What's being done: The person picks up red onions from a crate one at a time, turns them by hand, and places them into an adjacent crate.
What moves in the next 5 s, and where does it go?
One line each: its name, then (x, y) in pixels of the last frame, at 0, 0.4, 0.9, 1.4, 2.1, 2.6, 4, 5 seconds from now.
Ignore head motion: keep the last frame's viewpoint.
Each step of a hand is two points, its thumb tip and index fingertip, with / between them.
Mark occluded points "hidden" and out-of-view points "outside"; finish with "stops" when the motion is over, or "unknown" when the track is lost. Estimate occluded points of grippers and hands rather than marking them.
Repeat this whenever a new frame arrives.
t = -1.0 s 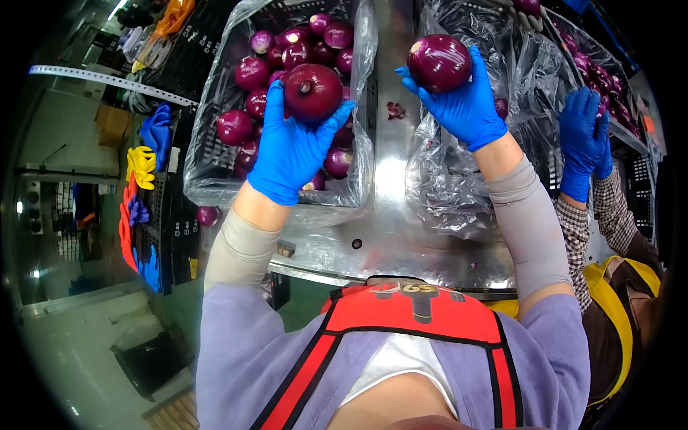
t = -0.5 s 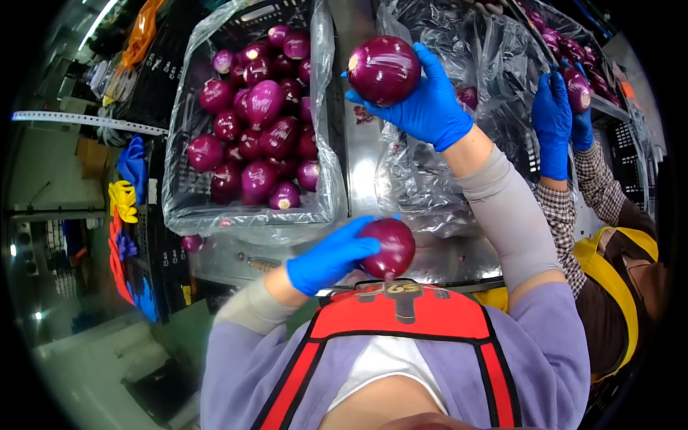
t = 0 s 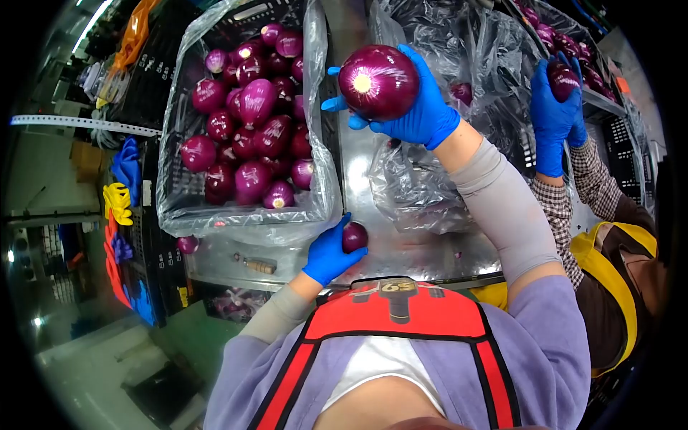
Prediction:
dark red onion: (354, 238) (360, 238) (368, 239) stops
large purple-red onion: (378, 83) (375, 84) (389, 87) (367, 100) (355, 93) (417, 30) hidden hidden
large glossy red onion: (562, 81) (562, 81) (562, 81) (562, 81) (562, 81) (562, 81) (562, 81) (302, 201)
left hand: (366, 253)/(348, 213) (373, 281)/(383, 228) (374, 117)/(356, 71) (331, 96)/(325, 69) (369, 129)/(330, 59) (355, 100)/(298, 41) (323, 84)/(294, 45) (330, 294)/(297, 260)
right hand: (401, 44)/(344, 64) (404, 40)/(341, 65) (409, 49)/(365, 54) (388, 62)/(353, 71) (395, 83)/(347, 54) (397, 59)/(442, 11) (390, 85)/(392, 60) (304, 205)/(311, 107)

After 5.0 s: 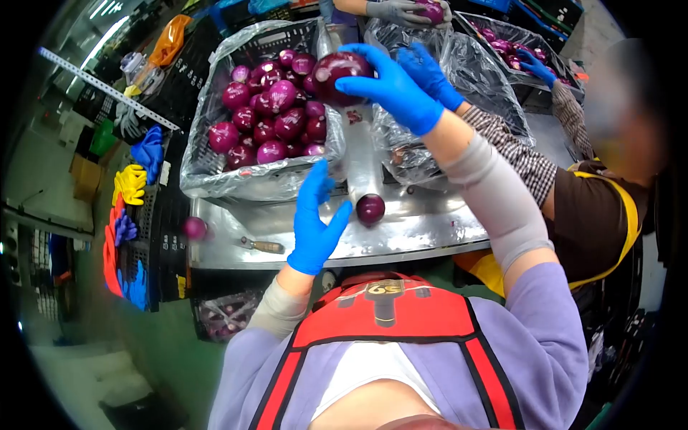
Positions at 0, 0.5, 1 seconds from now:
large glossy red onion: (342, 78) (291, 171) (256, 180)
left hand: (347, 207)/(322, 166) (286, 220)/(251, 144) (231, 197)/(248, 164)
right hand: (341, 86)/(342, 53) (290, 175)/(281, 150) (275, 190)/(273, 171)

